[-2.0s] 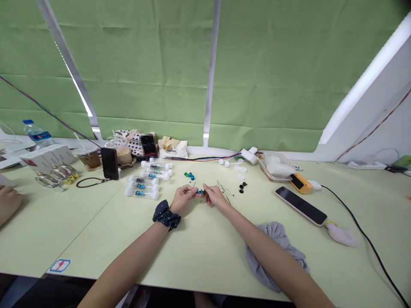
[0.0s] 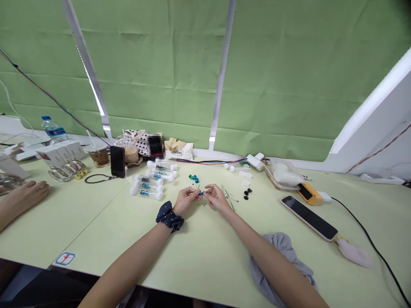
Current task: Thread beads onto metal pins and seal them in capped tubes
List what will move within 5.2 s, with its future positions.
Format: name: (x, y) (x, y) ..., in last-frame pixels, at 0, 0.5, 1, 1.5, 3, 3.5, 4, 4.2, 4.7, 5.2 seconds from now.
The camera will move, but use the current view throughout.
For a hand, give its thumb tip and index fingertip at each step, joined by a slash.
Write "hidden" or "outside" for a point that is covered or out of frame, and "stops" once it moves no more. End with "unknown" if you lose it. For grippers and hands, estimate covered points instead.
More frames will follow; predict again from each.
blue beads on metal pins: (201, 193) (202, 194) (202, 195) (204, 195) (208, 189) (212, 185) (213, 185) (212, 186) (205, 195) (200, 194)
left hand: (200, 191)/(198, 194) (201, 192)/(200, 194) (201, 192)/(200, 195) (201, 192)/(200, 195) (192, 180)/(192, 179) unknown
right hand: (204, 193)/(206, 189) (206, 190)/(206, 188) (205, 191)/(205, 188) (207, 189)/(204, 189) (208, 191)/(204, 188) (215, 180)/(214, 184) (218, 178)/(214, 184) (219, 178)/(215, 184) (210, 187)/(205, 191) (212, 184)/(207, 190)

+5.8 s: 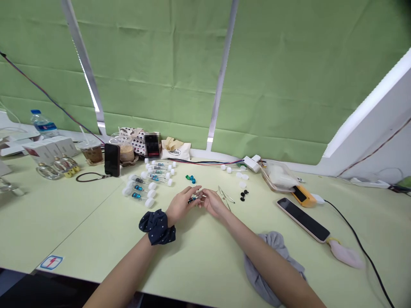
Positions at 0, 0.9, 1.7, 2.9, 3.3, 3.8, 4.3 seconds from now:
white screw cap: (242, 184) (242, 184) (242, 184) hidden (232, 182) (208, 191) (204, 195)
left hand: (199, 200)/(203, 188) (195, 199)/(199, 192) (192, 188)/(190, 175) (194, 191)/(195, 177) (196, 193)/(198, 190) (200, 201)/(202, 190) (200, 203)/(202, 192)
right hand: (203, 191)/(202, 195) (199, 195)/(195, 195) (210, 193)/(207, 193) (239, 188)/(237, 184) (231, 186)/(230, 180) (210, 198)/(203, 187) (206, 201)/(200, 191)

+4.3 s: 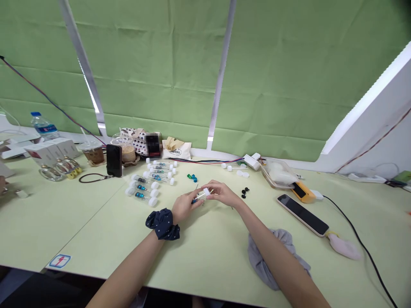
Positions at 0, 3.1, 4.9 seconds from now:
blue beads on metal pins: (195, 200) (159, 176) (159, 176)
clear plastic tube: (197, 198) (162, 178) (162, 178)
white screw cap: (206, 192) (172, 180) (172, 180)
clear tube with white end cap: hidden (172, 148) (185, 186)
left hand: (202, 201)/(204, 189) (175, 148)/(172, 146) (150, 151)/(145, 147)
right hand: (208, 198)/(202, 189) (218, 190)/(216, 187) (217, 190)/(215, 188)

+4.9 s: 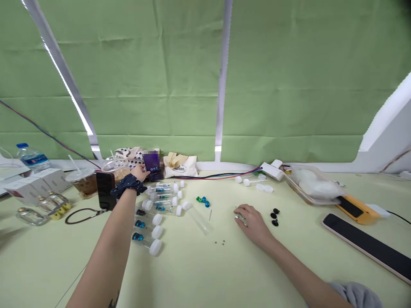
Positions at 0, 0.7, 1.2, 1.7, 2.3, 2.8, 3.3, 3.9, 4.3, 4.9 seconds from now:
left hand: (150, 171)/(145, 167) (155, 169)/(148, 168) (155, 177)/(148, 168) (154, 176)/(148, 168) (156, 171)/(147, 168) (157, 179)/(148, 168) (158, 182)/(151, 169) (157, 180)/(149, 169) (162, 177)/(149, 168) (162, 174)/(151, 168)

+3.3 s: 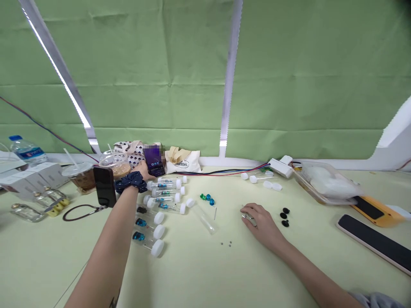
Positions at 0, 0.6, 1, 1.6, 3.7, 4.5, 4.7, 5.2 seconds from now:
left hand: (159, 178)/(151, 165) (158, 176)/(150, 164) (163, 172)/(149, 163) (163, 170)/(151, 163) (152, 161)/(148, 157) (223, 226)/(223, 220) (220, 230)/(221, 224) (215, 228)/(219, 222)

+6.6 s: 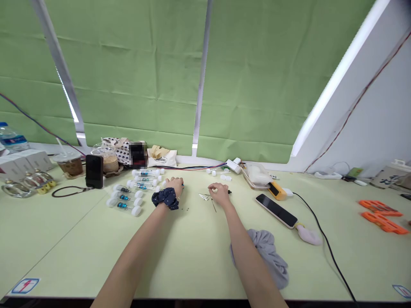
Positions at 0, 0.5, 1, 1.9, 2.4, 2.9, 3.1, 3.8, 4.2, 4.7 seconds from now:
blue glass bead: (185, 189) (188, 190) (189, 195) (189, 197) (189, 196) (189, 197) (190, 197) (178, 190) (174, 190) (175, 190)
thin metal pin: hidden (202, 196) (198, 195) (193, 188) (195, 189) (195, 189) (195, 190) (176, 183) (171, 181) (172, 181)
left hand: (185, 185)/(185, 185) (188, 190)/(188, 188) (191, 197)/(192, 195) (192, 199)/(192, 195) (192, 198)/(192, 195) (192, 199)/(193, 196) (193, 199)/(194, 196) (178, 186)/(181, 186) (174, 185)/(176, 185) (174, 185)/(176, 185)
right hand: (212, 190)/(209, 190) (203, 200)/(205, 199) (205, 198)/(203, 198) (200, 190)/(198, 191) (201, 191)/(198, 192) (200, 192)/(198, 193) (199, 193)/(197, 193) (205, 199)/(205, 200) (203, 200)/(202, 201) (196, 205)/(192, 205)

